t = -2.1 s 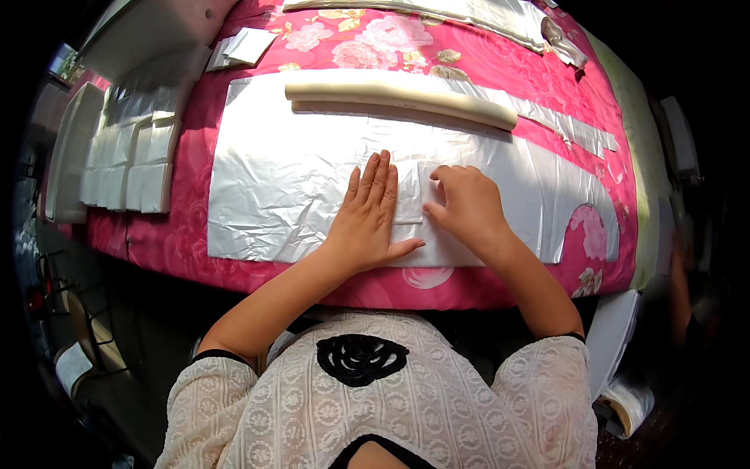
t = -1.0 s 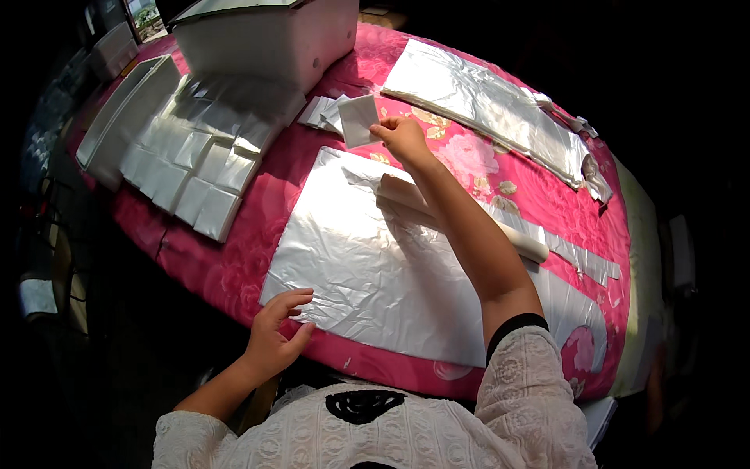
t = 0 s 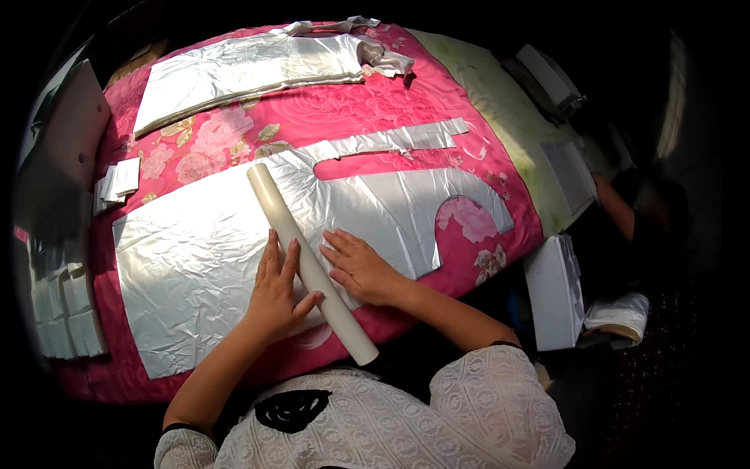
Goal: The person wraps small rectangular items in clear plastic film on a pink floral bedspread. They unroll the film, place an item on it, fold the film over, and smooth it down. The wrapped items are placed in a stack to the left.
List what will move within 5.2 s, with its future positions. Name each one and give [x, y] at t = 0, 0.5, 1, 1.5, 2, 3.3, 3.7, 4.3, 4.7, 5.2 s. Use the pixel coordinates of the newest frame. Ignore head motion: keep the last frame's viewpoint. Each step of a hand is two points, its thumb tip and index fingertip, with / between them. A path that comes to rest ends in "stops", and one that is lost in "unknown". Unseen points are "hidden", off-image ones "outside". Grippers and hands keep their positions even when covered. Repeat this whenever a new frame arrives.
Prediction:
white plastic tube: [311, 267] [326, 262] [328, 261] [330, 260] [342, 263] [337, 257] [337, 257] [263, 283] [169, 318] [149, 318]
clear plastic sheet: [293, 240] [332, 226] [309, 255] [270, 261] [268, 260] [257, 238] [251, 239] [253, 244] [182, 258] [168, 248]
left hand: [319, 296]/[294, 241] [342, 283]/[326, 234] [298, 274]/[302, 269] [155, 280]/[153, 273] [326, 278]/[314, 237] [328, 277]/[312, 238] [330, 274]/[310, 233] [191, 315]/[179, 280] [186, 385]/[158, 363] [179, 416]/[188, 374]
right hand: [336, 272]/[328, 244] [475, 189]/[476, 189] [322, 327]/[329, 310] [357, 352]/[375, 338] [365, 353]/[386, 340] [188, 281]/[186, 226] [191, 337]/[161, 298] [247, 356]/[227, 336] [172, 331]/[156, 309] [117, 302]/[124, 279]

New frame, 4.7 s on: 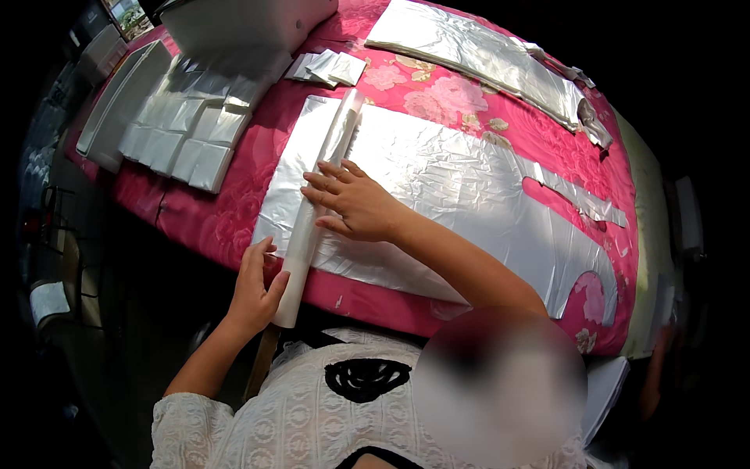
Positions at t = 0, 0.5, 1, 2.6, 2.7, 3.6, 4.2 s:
white plastic tube: [313, 209] [302, 195] [383, 201] [393, 315] [401, 308] [436, 204] [425, 230]
clear plastic sheet: [325, 170] [313, 152] [402, 161] [437, 218] [430, 220] [421, 234] [413, 254]
left hand: [286, 276]/[269, 239] [271, 299]/[303, 268] [347, 310]/[369, 292] [309, 336]/[318, 309] [317, 326]/[327, 296] [390, 339]/[421, 294] [397, 326]/[424, 303]
right hand: [316, 221]/[310, 192] [291, 158]/[298, 146] [372, 180]/[372, 164] [502, 159]/[501, 165] [491, 156]/[490, 162] [459, 228]/[456, 200] [458, 245]/[447, 217]

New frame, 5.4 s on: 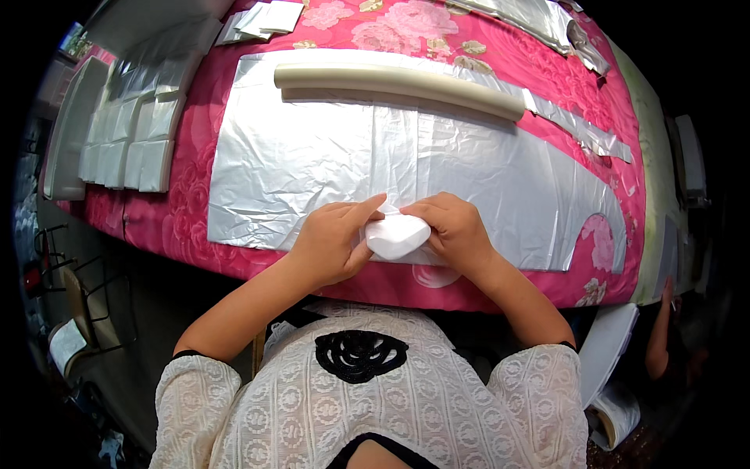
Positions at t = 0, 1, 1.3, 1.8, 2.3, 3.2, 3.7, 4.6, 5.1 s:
white plastic tube: [402, 83] [402, 83] [402, 83] [402, 83] [402, 83] [402, 83] [402, 83] [411, 101] [470, 202]
clear plastic sheet: [397, 205] [397, 169] [399, 176] [392, 192] [403, 190] [375, 198] [300, 283] [304, 15] [304, 15]
left hand: [375, 239]/[385, 199] [375, 212]/[382, 195] [378, 224]/[380, 218] [375, 222]/[361, 175] [391, 214]/[396, 163] [325, 268]/[332, 261] [286, 297]/[281, 284] [330, 252]/[332, 218] [477, 242]/[487, 185]
right hand: [413, 223]/[408, 212] [412, 199]/[402, 161] [429, 192]/[407, 174] [415, 199]/[415, 204] [409, 184]/[422, 203] [351, 199]/[353, 152] [301, 268]/[301, 259] [474, 150]/[477, 116] [559, 198]/[566, 175]

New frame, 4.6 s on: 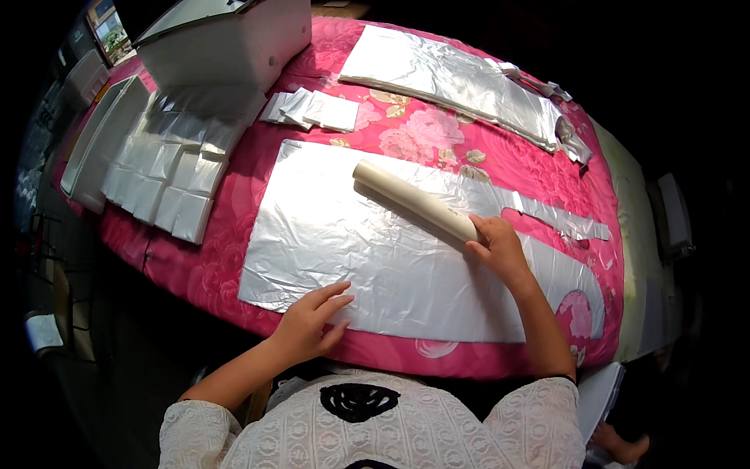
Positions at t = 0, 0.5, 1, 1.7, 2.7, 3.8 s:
white plastic tube: [420, 203] [462, 288] [475, 295] [474, 293] [465, 292] [466, 292]
clear plastic sheet: [404, 249] [404, 249] [427, 253] [408, 266] [391, 254] [398, 243]
left hand: [346, 323]/[351, 296] [467, 320]/[477, 273] [483, 323]/[495, 283] [365, 263]/[368, 266] [334, 230]/[354, 194] unknown
right hand: [467, 245]/[471, 216] [540, 279]/[545, 258] [583, 288]/[586, 290] [459, 353]/[476, 338] [446, 365]/[461, 367] [544, 170]/[531, 162]

